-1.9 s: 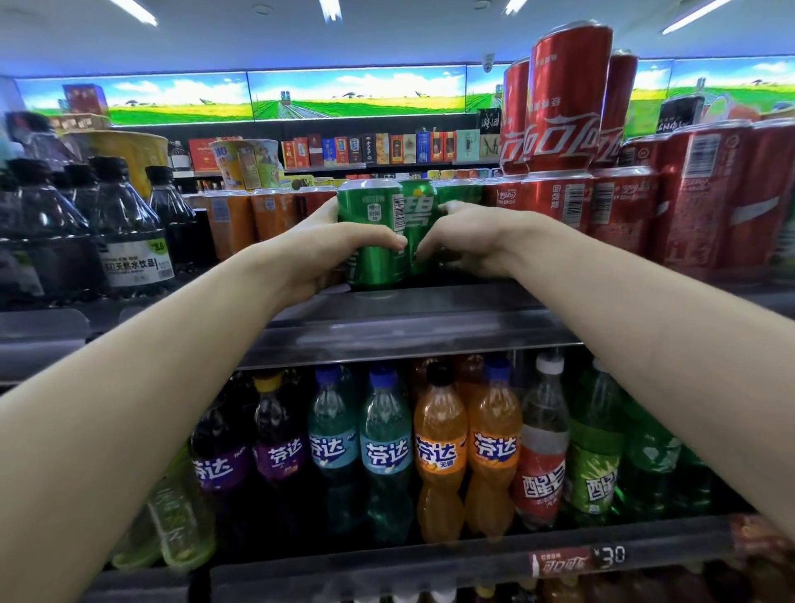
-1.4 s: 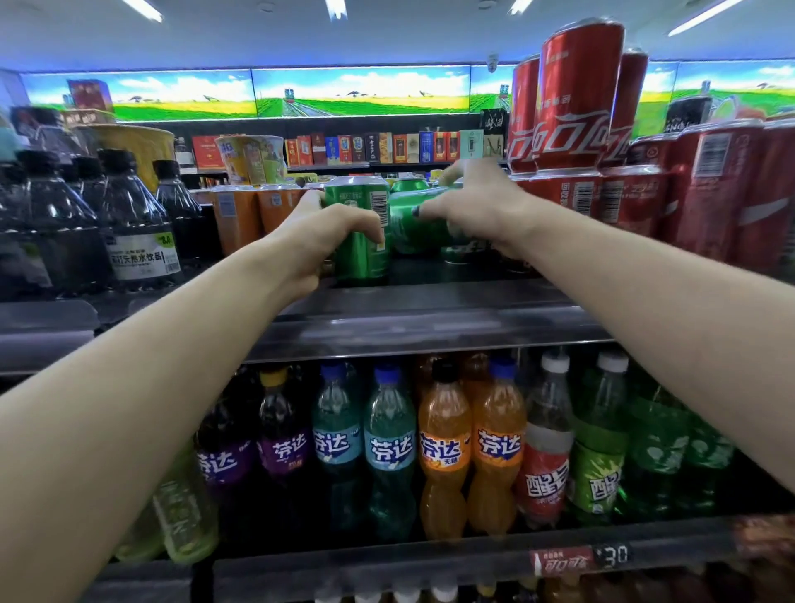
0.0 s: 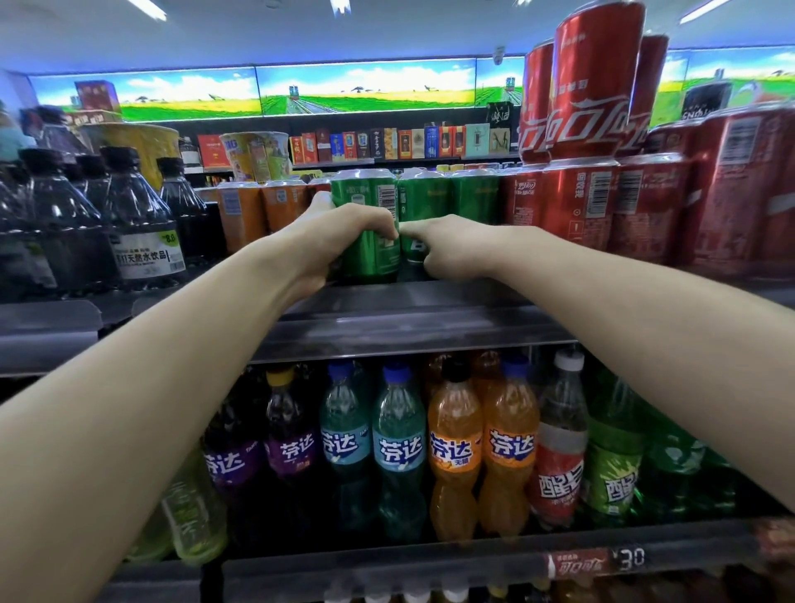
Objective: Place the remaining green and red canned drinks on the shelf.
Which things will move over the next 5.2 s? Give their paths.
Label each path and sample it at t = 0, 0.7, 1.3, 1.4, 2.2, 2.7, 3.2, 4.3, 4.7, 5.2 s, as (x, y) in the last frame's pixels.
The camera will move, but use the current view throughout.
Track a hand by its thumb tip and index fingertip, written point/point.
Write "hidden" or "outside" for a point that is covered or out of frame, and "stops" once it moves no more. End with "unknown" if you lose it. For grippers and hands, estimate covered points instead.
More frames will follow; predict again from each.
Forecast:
green Sprite can: (366, 225) (445, 220) (491, 211) (490, 211) hidden hidden hidden hidden hidden hidden
left hand: (403, 236)/(362, 208) (465, 235)/(441, 221) (429, 248)/(415, 224) (422, 252)/(408, 230) outside/(474, 579) outside outside outside outside outside
right hand: (433, 255)/(393, 221) (475, 229)/(483, 181) (477, 243)/(461, 225) (476, 249)/(459, 228) (501, 536)/(490, 507) outside outside outside outside outside

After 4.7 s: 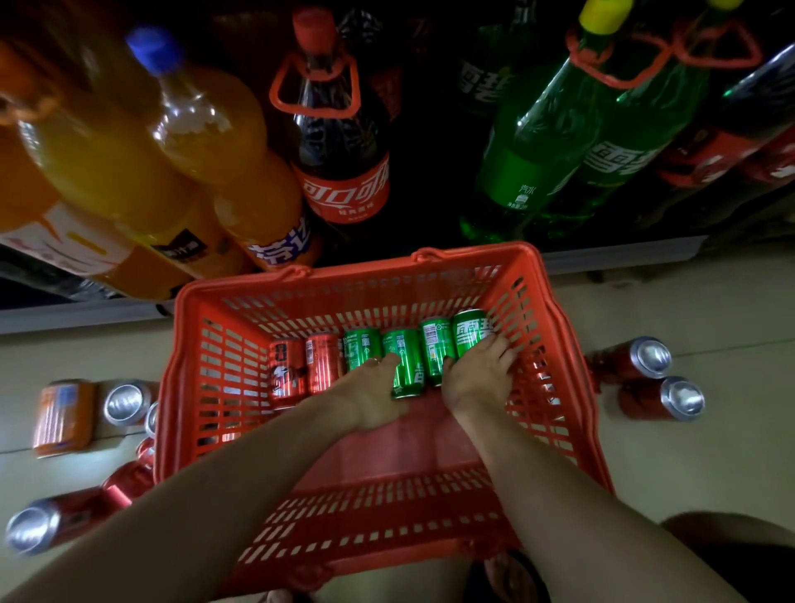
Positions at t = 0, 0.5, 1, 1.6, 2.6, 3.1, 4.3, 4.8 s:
green Sprite can: (471, 334) (472, 342) (473, 347) (419, 351) (358, 348) (368, 343) (372, 365) (379, 369)
green Sprite can: (437, 348) (437, 348) (437, 348) hidden (443, 357) (403, 365) (417, 348) (423, 345)
green Sprite can: (402, 362) (403, 364) (404, 363) hidden (401, 362) hidden hidden (411, 393)
left hand: (409, 401)/(394, 353) (401, 394)/(381, 350) (407, 399)/(389, 355) (421, 316)/(422, 338) (382, 337)/(388, 344) (395, 341)/(393, 334) (407, 367)/(375, 351) (406, 367)/(383, 356)
right hand: (450, 355)/(497, 335) (458, 361)/(500, 337) (476, 375)/(490, 361) (413, 368)/(408, 348) (434, 354)/(439, 359) (399, 368)/(391, 368) (399, 337)/(397, 341) (418, 333)/(401, 350)

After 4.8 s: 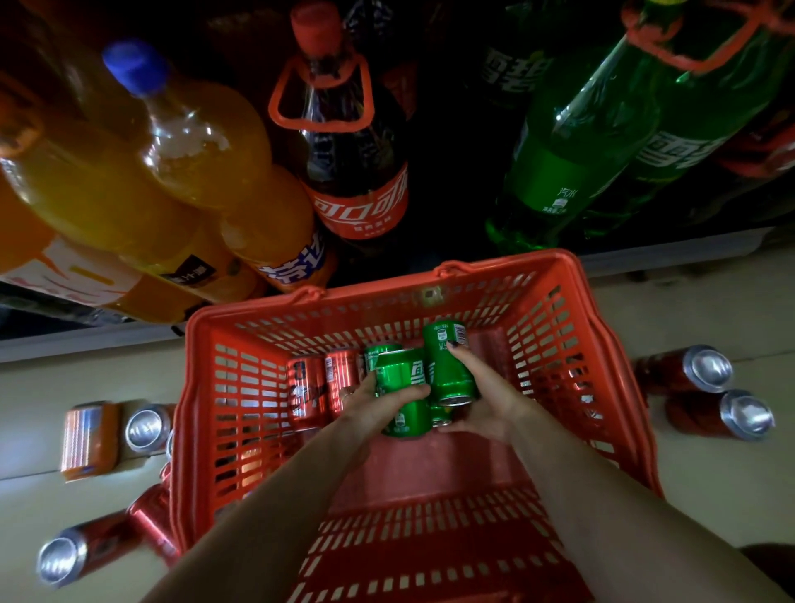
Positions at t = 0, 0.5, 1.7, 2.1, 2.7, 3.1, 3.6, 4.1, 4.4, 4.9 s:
green Sprite can: (450, 362) (450, 393) hidden hidden hidden hidden hidden hidden hidden hidden
green Sprite can: (439, 414) (430, 443) hidden hidden hidden hidden hidden hidden hidden hidden
right hand: (444, 349)/(426, 366) (439, 380)/(422, 395) unknown

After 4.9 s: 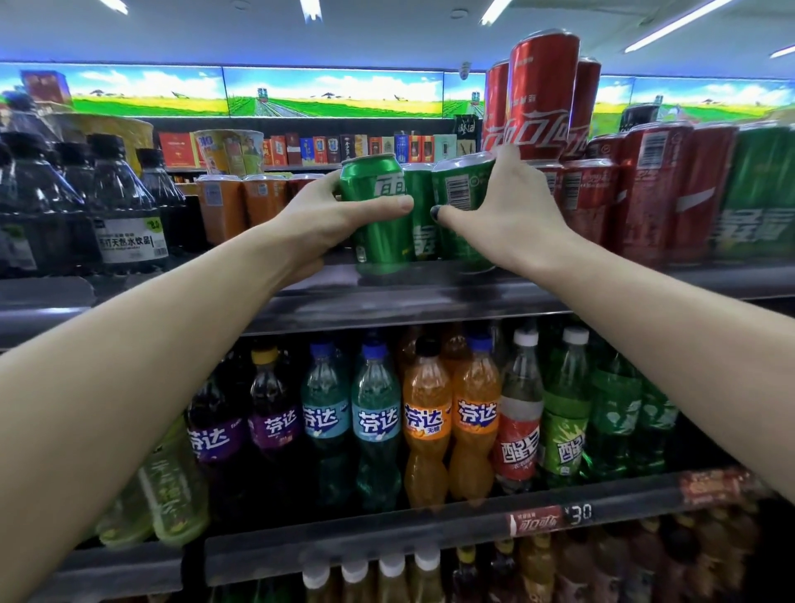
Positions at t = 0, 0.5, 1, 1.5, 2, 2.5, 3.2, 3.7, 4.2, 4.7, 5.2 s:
green Sprite can: (378, 211) (390, 212) (390, 211) (371, 211) (372, 212) (365, 211) (386, 163) (416, 189) (417, 207) stops
green Sprite can: (466, 209) (479, 211) (478, 210) (482, 209) (482, 209) (482, 209) (482, 209) (482, 209) (489, 212) stops
left hand: (410, 206)/(397, 193) (423, 213)/(394, 194) (417, 215)/(379, 190) (400, 215)/(366, 189) (395, 212)/(361, 189) (395, 212)/(361, 186) (382, 176)/(354, 148) (439, 215)/(418, 176) (448, 235)/(415, 201) (443, 237)/(409, 204) (443, 231)/(395, 222)
right hand: (435, 207)/(490, 159) (465, 210)/(501, 152) (477, 208)/(487, 161) (426, 226)/(411, 233) (421, 229)/(402, 214) (407, 251)/(388, 227) (418, 144)/(442, 133) (407, 122)/(403, 127) (469, 209)/(486, 159) (471, 221)/(490, 159) (477, 219)/(499, 156)

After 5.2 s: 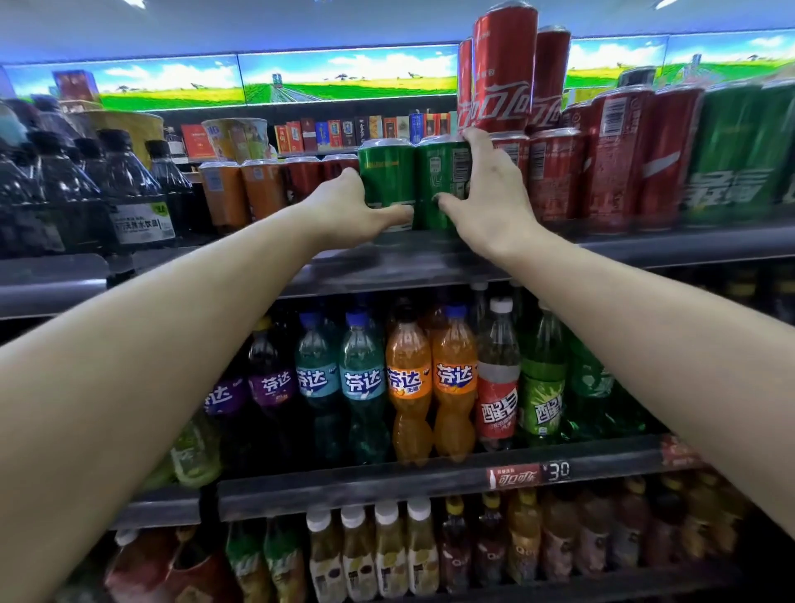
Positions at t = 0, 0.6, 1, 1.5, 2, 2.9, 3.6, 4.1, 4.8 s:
left hand: (412, 205)/(373, 199) (405, 211)/(349, 178) (426, 434)/(412, 402) outside outside outside outside outside outside
right hand: (443, 192)/(463, 130) (434, 204)/(426, 171) (444, 413)/(434, 391) outside outside outside outside outside outside

